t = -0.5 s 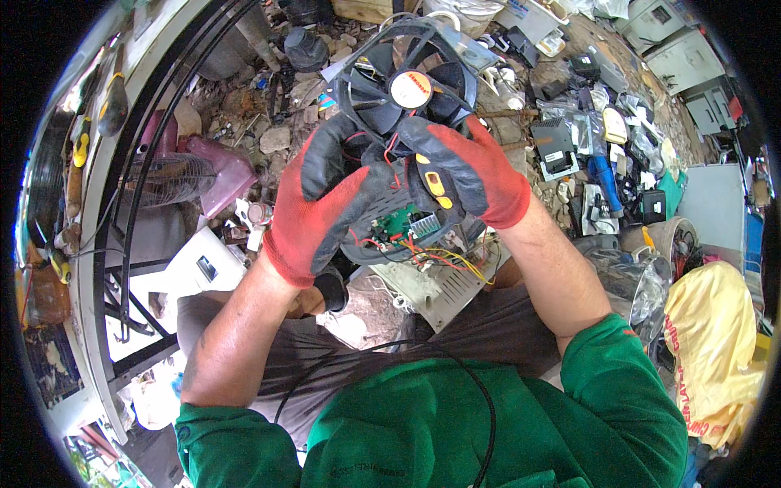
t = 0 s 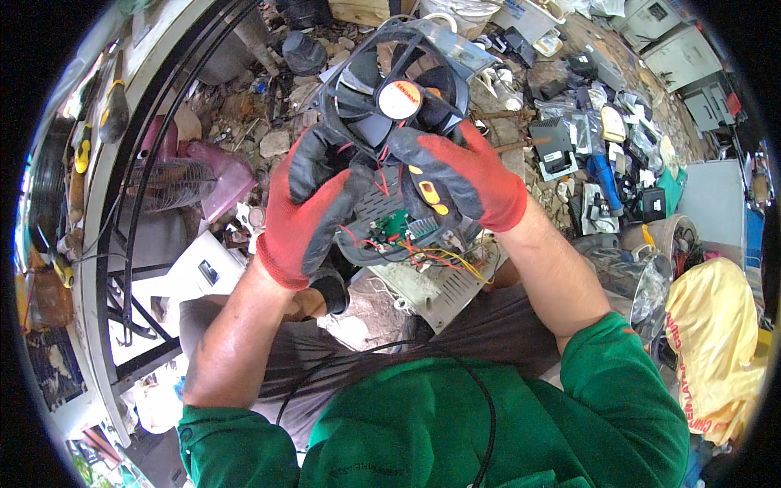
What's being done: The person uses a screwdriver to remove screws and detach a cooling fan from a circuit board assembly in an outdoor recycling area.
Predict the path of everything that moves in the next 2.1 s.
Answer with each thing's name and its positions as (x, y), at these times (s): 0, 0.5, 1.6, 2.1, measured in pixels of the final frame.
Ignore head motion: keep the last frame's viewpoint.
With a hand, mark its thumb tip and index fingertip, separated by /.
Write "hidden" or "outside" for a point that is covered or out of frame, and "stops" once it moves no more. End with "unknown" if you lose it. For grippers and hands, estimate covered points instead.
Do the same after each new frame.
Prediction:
black cooling fan: (399, 99) (380, 113) (297, 104) (320, 130)
black and yellow screwdriver: (430, 194) (431, 197) (446, 136) (440, 128)
left hand: (348, 174)/(347, 136) (332, 131)/(344, 114) (236, 103)/(284, 62) (253, 117)/(304, 84)
right hand: (414, 141)/(393, 117) (410, 130)/(381, 131) (419, 159)/(400, 114) (416, 142)/(419, 94)

